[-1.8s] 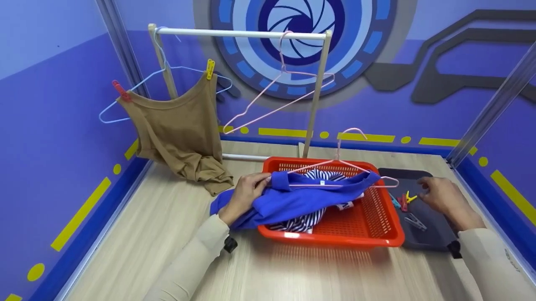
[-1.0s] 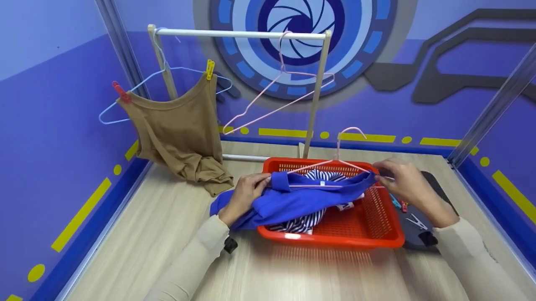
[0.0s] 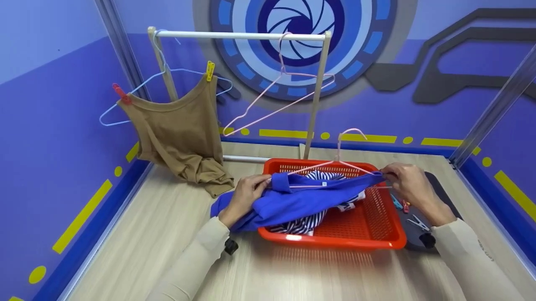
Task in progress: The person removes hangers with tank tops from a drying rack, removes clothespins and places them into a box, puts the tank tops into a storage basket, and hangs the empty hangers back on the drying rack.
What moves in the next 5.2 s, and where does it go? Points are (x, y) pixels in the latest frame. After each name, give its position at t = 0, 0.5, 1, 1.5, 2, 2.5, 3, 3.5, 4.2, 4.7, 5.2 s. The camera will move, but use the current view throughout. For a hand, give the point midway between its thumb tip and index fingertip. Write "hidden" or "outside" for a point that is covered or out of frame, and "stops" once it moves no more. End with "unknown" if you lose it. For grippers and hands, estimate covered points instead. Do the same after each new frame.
pink wire hanger: (337, 171) (334, 169) (329, 167) (324, 169) (321, 170) (320, 170) (319, 171) (315, 165) (330, 174) stops
left hand: (275, 182) (273, 180) (269, 178) (263, 181) (261, 185) (260, 186) (259, 187) (258, 188) (270, 187) (278, 180) (281, 183)
right hand: (384, 177) (393, 176) (395, 177) (393, 183) (392, 188) (392, 191) (391, 190) (387, 188) stops

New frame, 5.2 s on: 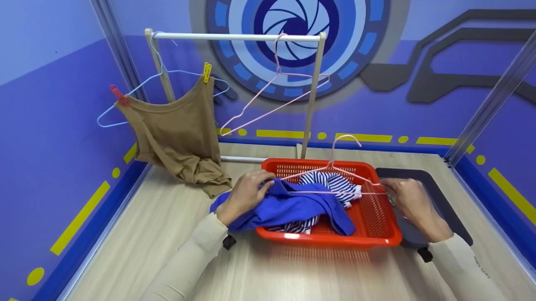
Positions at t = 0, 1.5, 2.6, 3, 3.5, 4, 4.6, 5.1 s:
pink wire hanger: (329, 176) (336, 171) (320, 165) (303, 158) (288, 143) (254, 118) (203, 95) (204, 90)
left hand: (278, 183) (257, 177) (260, 177) (246, 175) (228, 167) (194, 157) (157, 151) (164, 141)

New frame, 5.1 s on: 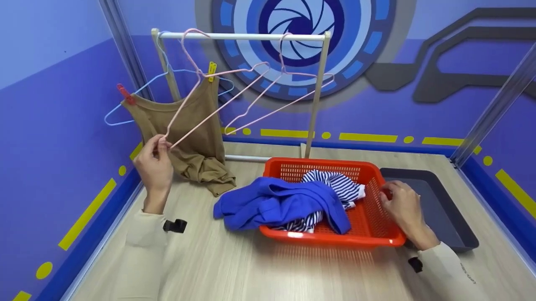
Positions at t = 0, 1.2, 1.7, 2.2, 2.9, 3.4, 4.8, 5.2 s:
blue tank top: (282, 202) (282, 202) (282, 202) (282, 202) (282, 202) (284, 201) (289, 199) (295, 201)
pink wire hanger: (209, 89) (238, 79) (241, 88) stops
left hand: (169, 140) (201, 118) (204, 124) (207, 121) (259, 162) (264, 193) (283, 175) (291, 202)

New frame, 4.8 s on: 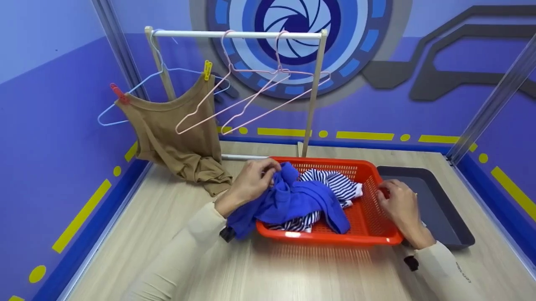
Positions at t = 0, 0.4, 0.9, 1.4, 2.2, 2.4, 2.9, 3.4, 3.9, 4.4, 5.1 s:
blue tank top: (286, 199) (292, 201) (287, 201) (287, 202) (287, 198) (294, 197) (302, 206) (297, 204) (298, 206) (307, 205) (308, 204)
left hand: (280, 175) (289, 201) (266, 192) (256, 205) (271, 173) (291, 170) (308, 190) (273, 190) (269, 202) (301, 173) (309, 170)

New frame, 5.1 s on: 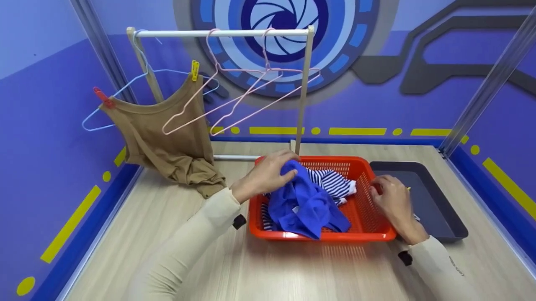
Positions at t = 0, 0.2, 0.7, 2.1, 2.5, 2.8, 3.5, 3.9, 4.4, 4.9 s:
brown tank top: (167, 137) (167, 137) (167, 137) (167, 137) (167, 137) (168, 137) (165, 137) (162, 135) (156, 132) (140, 150)
light blue wire hanger: (149, 80) (149, 80) (149, 80) (149, 80) (149, 80) (150, 80) (149, 78) (144, 73) (134, 65) (110, 81)
red clothespin: (104, 98) (104, 98) (104, 98) (104, 98) (104, 98) (109, 102) (107, 100) (99, 95) (84, 98) (50, 122)
yellow clothespin: (195, 71) (195, 71) (195, 71) (195, 71) (195, 71) (191, 68) (187, 65) (184, 60) (181, 51) (164, 61)
left hand: (301, 168) (297, 172) (259, 145) (121, 112) (115, 113) (120, 115) (116, 111) (109, 107) (96, 110) (64, 132)

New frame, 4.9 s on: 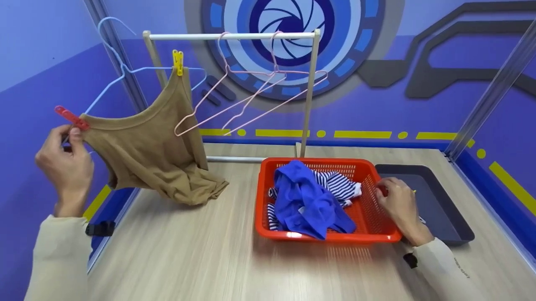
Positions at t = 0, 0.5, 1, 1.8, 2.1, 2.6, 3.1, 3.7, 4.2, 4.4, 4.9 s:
brown tank top: (153, 146) (147, 157) (145, 167) (201, 185) (227, 186) (257, 162) (287, 159) (301, 182) (299, 199) (300, 202) (302, 203)
light blue wire hanger: (128, 80) (104, 85) (85, 88) (177, 107) (221, 108) (260, 77) (302, 74) (319, 113) (321, 142) (321, 148) (327, 161)
red clothespin: (72, 118) (37, 130) (16, 140) (91, 136) (133, 131) (181, 102) (225, 99) (256, 131) (266, 154) (267, 160) (274, 169)
yellow clothespin: (178, 63) (173, 64) (171, 64) (265, 97) (300, 103) (338, 68) (382, 65) (377, 107) (366, 140) (363, 145) (367, 160)
left hand: (83, 129) (51, 141) (27, 147) (105, 148) (143, 143) (189, 115) (231, 114) (259, 144) (268, 165) (270, 169) (276, 177)

